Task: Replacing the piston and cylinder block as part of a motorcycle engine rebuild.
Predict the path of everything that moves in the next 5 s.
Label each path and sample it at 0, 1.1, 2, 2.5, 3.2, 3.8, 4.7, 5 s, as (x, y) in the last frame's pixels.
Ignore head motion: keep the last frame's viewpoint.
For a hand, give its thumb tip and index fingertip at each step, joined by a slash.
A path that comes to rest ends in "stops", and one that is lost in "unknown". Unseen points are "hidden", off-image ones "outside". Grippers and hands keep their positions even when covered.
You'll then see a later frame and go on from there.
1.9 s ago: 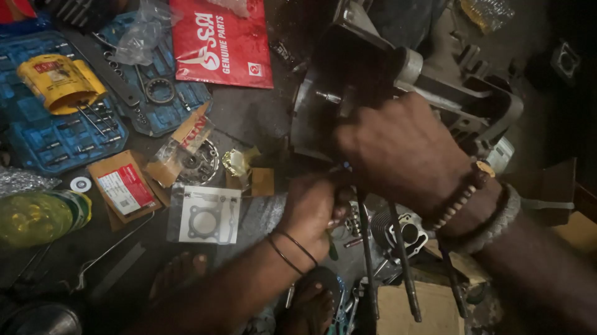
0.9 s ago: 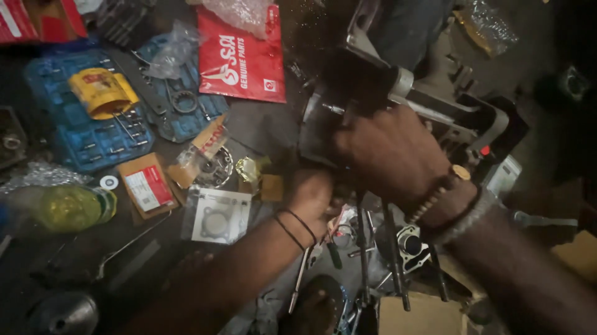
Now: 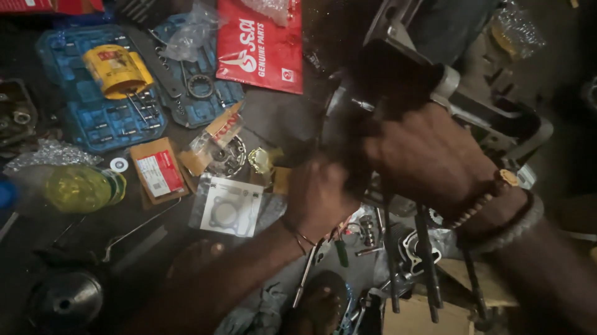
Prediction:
left hand: (357, 188)/(343, 183) (383, 167)/(388, 159) (378, 176)/(380, 166) (372, 182)/(379, 163) (374, 182)/(379, 170) (385, 184)/(379, 167) (380, 174)/(375, 169) (378, 176)/(376, 158)
right hand: (376, 157)/(373, 155) (428, 200)/(460, 186) (417, 195)/(441, 183) (416, 196)/(442, 184) (418, 206)/(435, 198) (403, 220)/(415, 214) (385, 208)/(382, 209) (392, 201)/(384, 192)

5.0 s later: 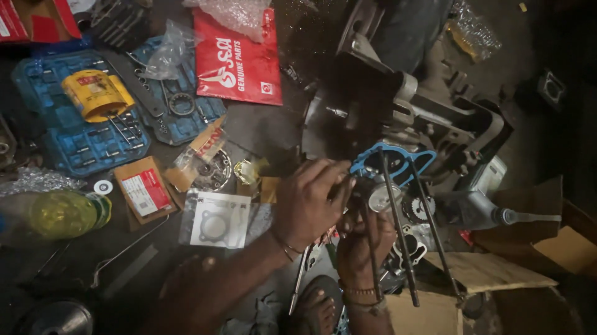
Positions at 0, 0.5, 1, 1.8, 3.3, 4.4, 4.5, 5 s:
left hand: (351, 181)/(347, 164) (346, 177)/(346, 166) (342, 174)/(343, 164) (352, 176)/(352, 165) (345, 175)/(346, 165) (350, 178)/(350, 170) (349, 178)/(349, 172) (349, 191)/(353, 176)
right hand: (368, 202)/(361, 195) (361, 198)/(348, 189) (339, 200)/(341, 180) (332, 202)/(341, 180) (329, 193)/(338, 174) (347, 198)/(339, 182) (349, 197)/(339, 183) (327, 220)/(348, 208)

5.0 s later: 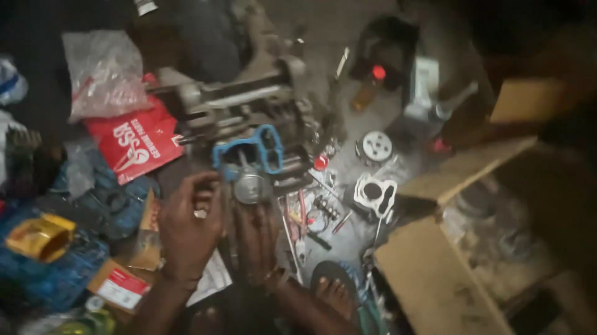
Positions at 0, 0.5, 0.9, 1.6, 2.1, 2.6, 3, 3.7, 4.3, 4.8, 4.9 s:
left hand: (219, 191)/(213, 177) (247, 191)/(248, 170) (243, 200)/(229, 178) (227, 215)/(224, 203) (219, 214)/(212, 201) (220, 221)/(214, 209) (229, 269)/(226, 250) (273, 322)/(271, 303) (232, 290)/(230, 271) (262, 200)/(246, 175) (261, 200)/(250, 177)
right hand: (222, 225)/(237, 204) (250, 256)/(247, 268) (273, 256)/(272, 272) (300, 242)/(292, 249) (258, 230)/(255, 229) (273, 203)/(260, 218) (268, 217)/(254, 218) (277, 312)/(285, 298) (315, 317)/(323, 305) (297, 281)/(308, 295) (302, 286)/(308, 288)

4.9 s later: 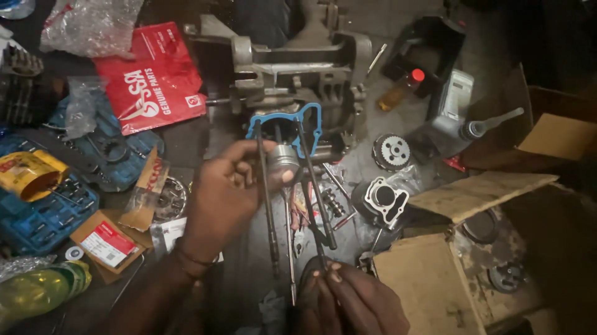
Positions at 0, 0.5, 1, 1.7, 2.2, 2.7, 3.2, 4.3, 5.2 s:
silver piston: (282, 163) (274, 159) (273, 158) (272, 154) (273, 156) (272, 155) (269, 157) (272, 159) (269, 154)
thin dark screwdriver: (320, 251) (320, 250) (321, 219) hidden hidden hidden hidden hidden hidden
left hand: (288, 177)/(277, 150) (277, 164)/(257, 139) (277, 161)/(246, 135) (275, 158)/(241, 135) (275, 158)/(244, 137) (275, 161)/(245, 142) (274, 163)/(242, 149) (279, 166)/(247, 167) (279, 161)/(244, 167)
right hand: (325, 274)/(333, 278) (315, 272)/(332, 272) (317, 227)/(334, 214) (293, 161)/(305, 145) (288, 162)/(303, 149) (293, 158)/(302, 149) (295, 161)/(303, 149) (296, 162)/(301, 145) (302, 160)/(311, 144)

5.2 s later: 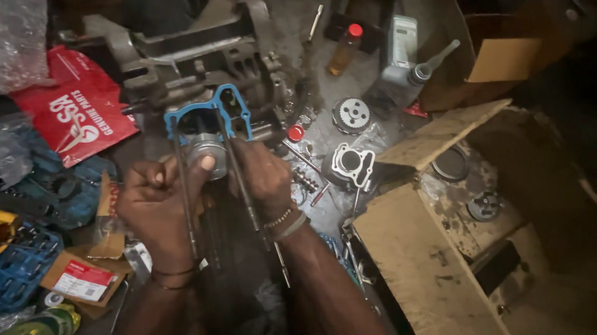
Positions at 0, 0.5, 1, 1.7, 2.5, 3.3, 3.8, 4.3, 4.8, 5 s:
silver piston: (207, 156) (208, 157) (203, 160) (210, 161) (228, 158) (228, 158) (228, 158) (228, 158) (244, 165) (235, 152)
red bottle cap: (296, 133) (296, 133) (296, 133) (296, 133) (296, 133) (296, 133) (303, 135) (310, 136) (317, 147) (242, 131)
left hand: (205, 163)/(167, 179) (206, 163)/(166, 181) (210, 163)/(174, 183) (207, 170)/(170, 179) (205, 244)/(205, 233) (309, 334)/(301, 319) (309, 296)/(303, 287) unknown
right hand: (236, 155)/(237, 136) (234, 157)/(235, 135) (240, 155)/(238, 136) (239, 164)/(235, 139) (286, 327)/(291, 307) (340, 177)/(350, 161) (296, 129)/(305, 117) (301, 141)/(309, 128) (319, 171)/(314, 105) (252, 160)/(233, 83)

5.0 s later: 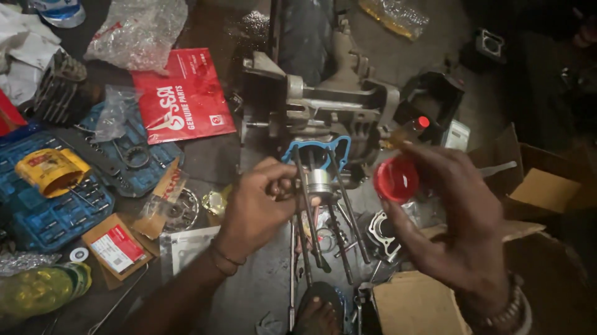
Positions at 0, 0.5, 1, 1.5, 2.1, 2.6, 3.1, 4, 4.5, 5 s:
red bottle cap: (396, 180) (341, 167) (335, 169) (333, 168) (347, 167) (355, 170) (384, 184) (396, 208) (404, 222) (396, 219)
left hand: (317, 201)/(303, 183) (313, 201)/(309, 171) (316, 202)/(310, 168) (315, 202)/(309, 168) (315, 202)/(310, 165) (315, 202)/(309, 166) (317, 199)/(310, 166) (316, 196)/(309, 165) (315, 199)/(308, 163) (315, 200)/(309, 170)
right hand: (388, 202)/(408, 147) (347, 195)/(361, 140) (341, 199)/(353, 147) (347, 202)/(355, 145) (361, 206)/(364, 148) (357, 201)/(366, 152) (378, 203)/(404, 167) (385, 216)/(400, 200) (396, 230)/(409, 213) (385, 227)/(401, 210)

